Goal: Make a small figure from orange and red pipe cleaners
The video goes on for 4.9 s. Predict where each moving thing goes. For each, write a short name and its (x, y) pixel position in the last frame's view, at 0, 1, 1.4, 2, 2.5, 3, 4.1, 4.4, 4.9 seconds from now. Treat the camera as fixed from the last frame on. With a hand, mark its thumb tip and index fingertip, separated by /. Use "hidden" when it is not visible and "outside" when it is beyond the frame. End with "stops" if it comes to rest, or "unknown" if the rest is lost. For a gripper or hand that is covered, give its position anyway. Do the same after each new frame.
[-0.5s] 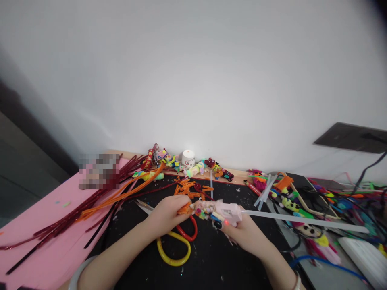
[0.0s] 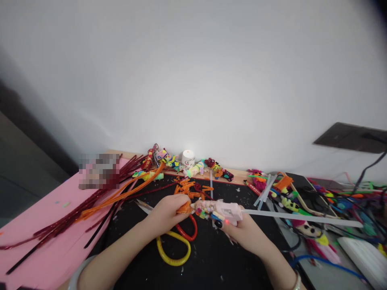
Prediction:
pink hot glue gun: (224, 210) (223, 212) (222, 212) (226, 204) (230, 196) (227, 198) (231, 201) stops
orange pipe cleaner figure body: (184, 208) (184, 207) (185, 208) (184, 205) (179, 197) (175, 193) (183, 198) (187, 200) (188, 203)
small dark red pipe cleaner piece: hidden hidden hidden (197, 188) (197, 188) (197, 188) (204, 188) (204, 192) (196, 200)
left hand: (191, 210)/(185, 214) (189, 210)/(185, 213) (191, 212)/(184, 215) (192, 208)/(183, 211) (186, 198)/(177, 203) (184, 193)/(176, 199) (190, 203)/(189, 199) (195, 206)/(196, 202) (194, 207)/(197, 202)
right hand: (216, 222)/(219, 223) (217, 225)/(218, 226) (218, 224)/(217, 225) (222, 217)/(215, 210) (239, 206)/(233, 196) (236, 198)/(233, 191) (207, 187)/(203, 184) (212, 197)/(202, 189) (203, 210)/(195, 202)

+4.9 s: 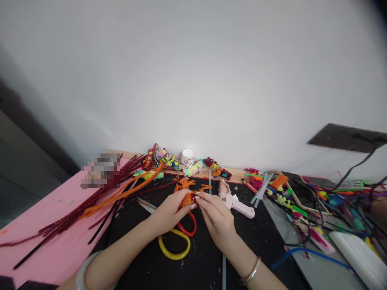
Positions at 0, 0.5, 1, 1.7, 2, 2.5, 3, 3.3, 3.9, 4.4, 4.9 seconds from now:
small dark red pipe cleaner piece: (195, 197) (194, 197) (191, 196) (190, 204) (190, 206) (189, 204) (190, 204) (189, 204) (189, 205) (195, 195) (197, 198)
left hand: (194, 204)/(196, 199) (193, 205)/(196, 200) (188, 199)/(194, 194) (186, 196)/(194, 203) (187, 198)/(195, 206) (186, 191)/(191, 201) (188, 193)/(194, 201) (188, 194)/(194, 202) (187, 194)/(192, 203) (190, 198)/(197, 191) (192, 201)/(199, 193)
right hand: (202, 207)/(195, 199) (202, 206)/(194, 202) (202, 208)/(197, 195) (200, 206)/(193, 200) (199, 208)/(192, 202) (194, 211)/(193, 200) (196, 209)/(193, 201) (197, 208)/(192, 202) (196, 209)/(191, 205) (203, 202)/(197, 192) (204, 202)/(195, 191)

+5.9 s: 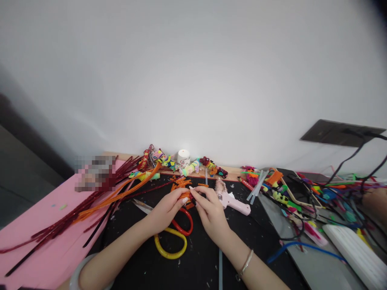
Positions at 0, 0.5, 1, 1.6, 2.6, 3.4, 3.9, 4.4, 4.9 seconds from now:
pink hot glue gun: (225, 197) (225, 197) (224, 197) (227, 190) (217, 198) stops
left hand: (186, 198)/(194, 192) (184, 191)/(186, 182) (184, 187)/(179, 180) (183, 186)/(181, 180) (187, 194)/(186, 186) (184, 192)/(185, 184) (188, 196)/(185, 184) (187, 194)/(185, 182) (185, 192)/(183, 182)
right hand: (199, 201)/(189, 190) (223, 185)/(220, 189) (236, 209)/(231, 193) (221, 199)/(224, 207) (206, 209)/(214, 224) (208, 205)/(213, 218) (207, 207)/(214, 221) (209, 205)/(215, 219) (210, 206)/(215, 218)

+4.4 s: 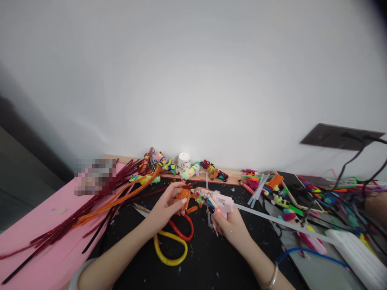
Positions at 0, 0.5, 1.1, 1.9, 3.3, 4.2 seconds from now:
left hand: (187, 198)/(185, 186) (186, 196)/(184, 186) (186, 197)/(187, 188) (183, 197)/(185, 188) (181, 198)/(185, 192) (179, 198)/(185, 190)

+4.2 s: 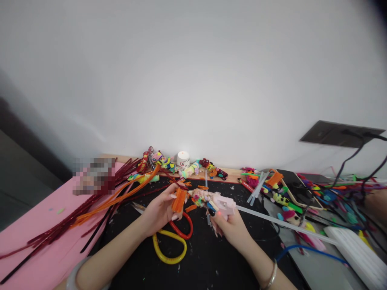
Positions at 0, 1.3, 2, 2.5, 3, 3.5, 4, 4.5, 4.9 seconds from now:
pink hot glue gun: (220, 202) (218, 202) (217, 203) (215, 205) (214, 207) (212, 208) (212, 208) (212, 208) (214, 197)
left hand: (178, 196)/(183, 189) (184, 198)/(184, 186) (185, 201)/(185, 189) (185, 201)/(185, 189) (186, 203)/(186, 190) (186, 205)/(186, 191) (185, 204)/(186, 190) (185, 201)/(184, 188) (180, 193)/(178, 181)
right hand: (210, 213)/(217, 226) (212, 212)/(218, 224) (212, 213)/(217, 222) (212, 213)/(215, 221) (209, 215)/(210, 218) (209, 215)/(210, 219) (209, 216)/(212, 220) (209, 215)/(212, 219) (215, 205)/(215, 199)

